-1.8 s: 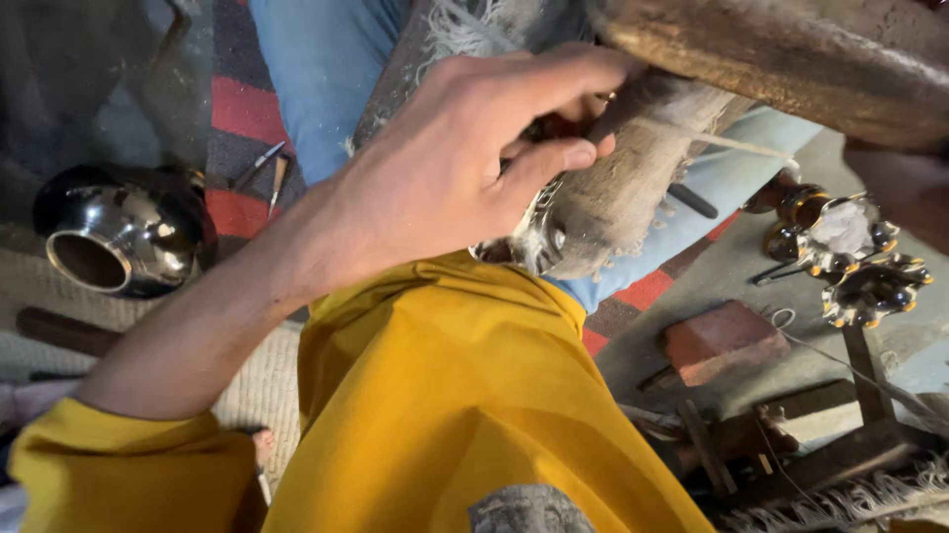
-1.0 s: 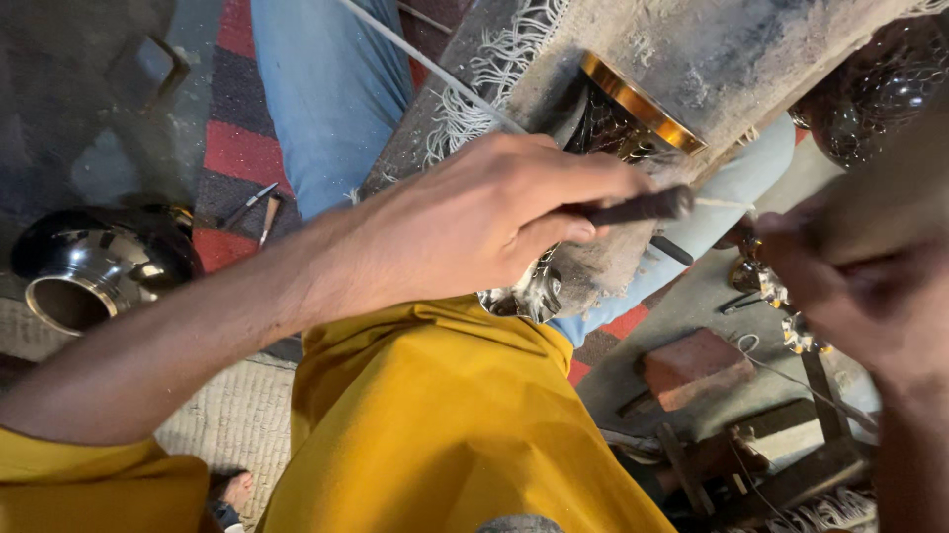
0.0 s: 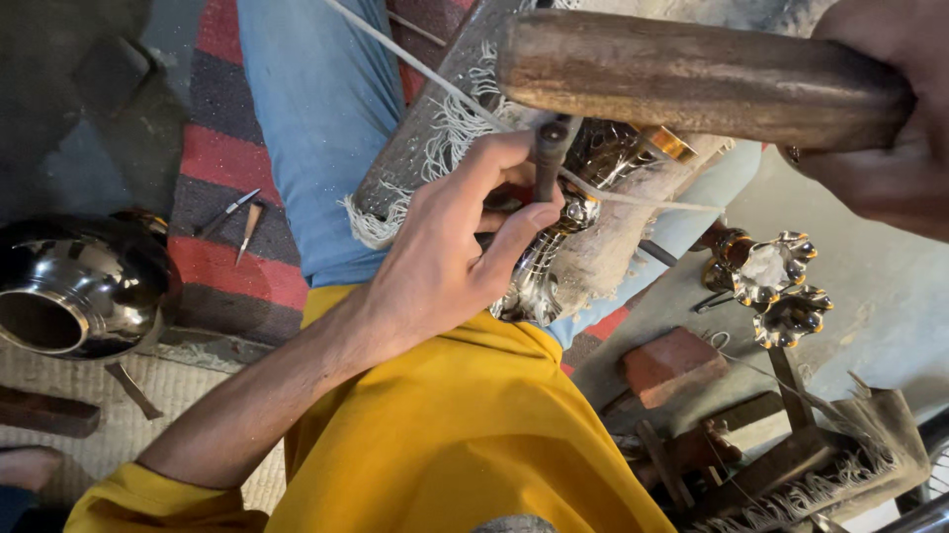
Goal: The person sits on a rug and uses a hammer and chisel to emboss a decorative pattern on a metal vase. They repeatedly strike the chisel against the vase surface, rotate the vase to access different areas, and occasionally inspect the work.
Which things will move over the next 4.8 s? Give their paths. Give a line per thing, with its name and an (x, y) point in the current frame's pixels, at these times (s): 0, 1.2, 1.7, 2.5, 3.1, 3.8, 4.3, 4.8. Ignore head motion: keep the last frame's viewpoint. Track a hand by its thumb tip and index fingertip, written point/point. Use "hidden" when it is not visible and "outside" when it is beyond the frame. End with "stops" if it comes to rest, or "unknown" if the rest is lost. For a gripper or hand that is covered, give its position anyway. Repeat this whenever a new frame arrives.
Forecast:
metal chisel: (547, 163) (650, 245) (649, 255) (584, 177) (513, 155) (611, 262) (591, 261) (432, 1)
wooden mallet stick: (704, 81) (859, 229) (881, 265) (903, 123) (888, 71) (719, 293) (659, 310) (661, 328)
white rope: (482, 113) (482, 113) (482, 113) (482, 113) (482, 113) (482, 113) (482, 113) (524, 139)
left hand: (549, 216)/(548, 150) (597, 265)/(672, 222) (594, 271)/(667, 236) (564, 220)/(596, 162) (538, 202)/(546, 142) (549, 257)/(614, 258) (537, 262)/(605, 254) (488, 34)/outside
right hand: (789, 155)/(788, 127) (775, 278)/(816, 281) (783, 282)/(791, 300) (788, 182)/(817, 191) (775, 138)/(780, 120) (624, 290)/(647, 298) (593, 291)/(612, 296) (610, 295)/(617, 303)

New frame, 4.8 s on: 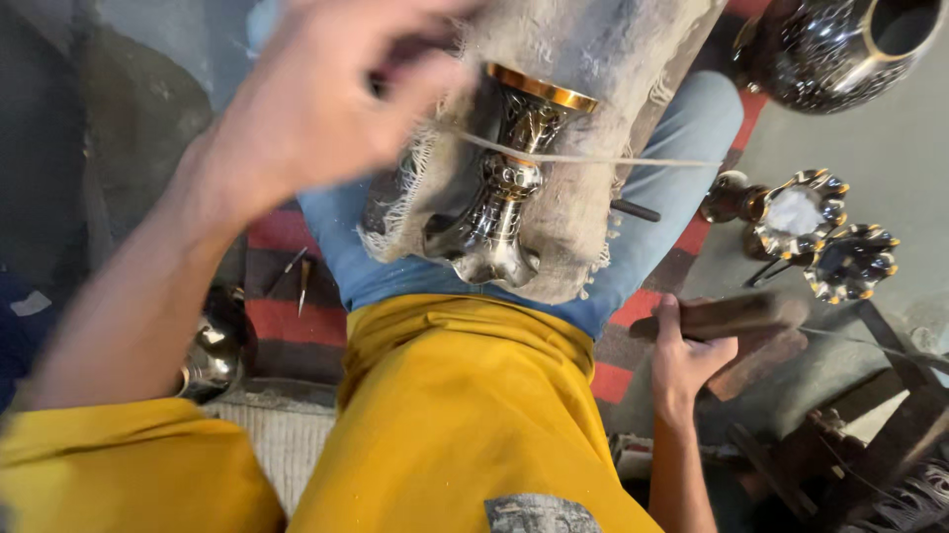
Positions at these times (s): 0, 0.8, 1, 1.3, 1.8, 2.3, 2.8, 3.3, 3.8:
metal chisel: (397, 62) (430, 26) (436, 19) (445, 10) (460, 122) (279, 35) outside outside outside
wooden mallet stick: (727, 317) (650, 317) (622, 317) stops
slender engraved vase with fluted rim: (510, 175) (510, 175) (510, 175) (515, 187) (774, 262) (845, 232) (830, 255) stops
white rope: (497, 148) outside outside outside stops
right hand: (667, 297)/(678, 304) (602, 167)/(628, 125) (677, 113)/(707, 81) (528, 167)/(584, 129) (793, 280)/(836, 303) (859, 196)/(885, 241) (855, 227)/(885, 276) (855, 229)/(888, 278) (857, 236)/(889, 277)

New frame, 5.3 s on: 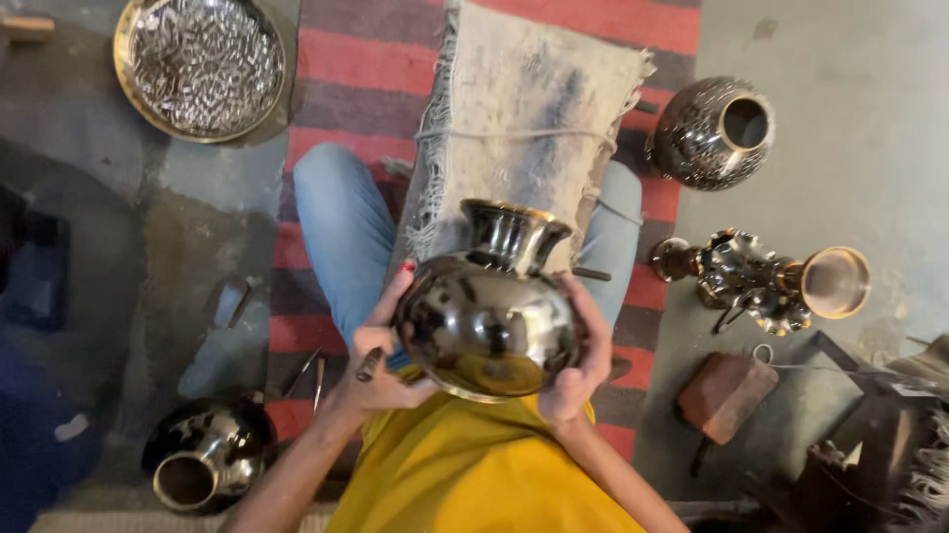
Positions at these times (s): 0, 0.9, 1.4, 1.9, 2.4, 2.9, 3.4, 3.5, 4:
metal chisel: (369, 364) (364, 391) (430, 126) (360, 107) (248, 135) (277, 194) (366, 218) (370, 204) (508, 168)
white rope: (512, 135) (512, 135) (556, 111) (456, 212) (438, 211) (456, 231) (491, 249) (480, 253) (502, 277)
left hand: (456, 377)/(442, 318) (436, 423)/(395, 342) (462, 138)/(460, 67) (390, 96)/(392, 81) (289, 106)/(269, 102) (297, 176)/(291, 173) (367, 243)/(356, 221) (375, 225)/(368, 211) (507, 199)/(522, 164)
right hand: (578, 372)/(581, 295) (650, 182)/(692, 151) (622, 132)/(619, 163) (553, 260)/(546, 249) (593, 256)/(605, 246) (629, 235)/(629, 230) (643, 217)/(642, 212) (589, 248)/(589, 242) (638, 291)/(632, 278)

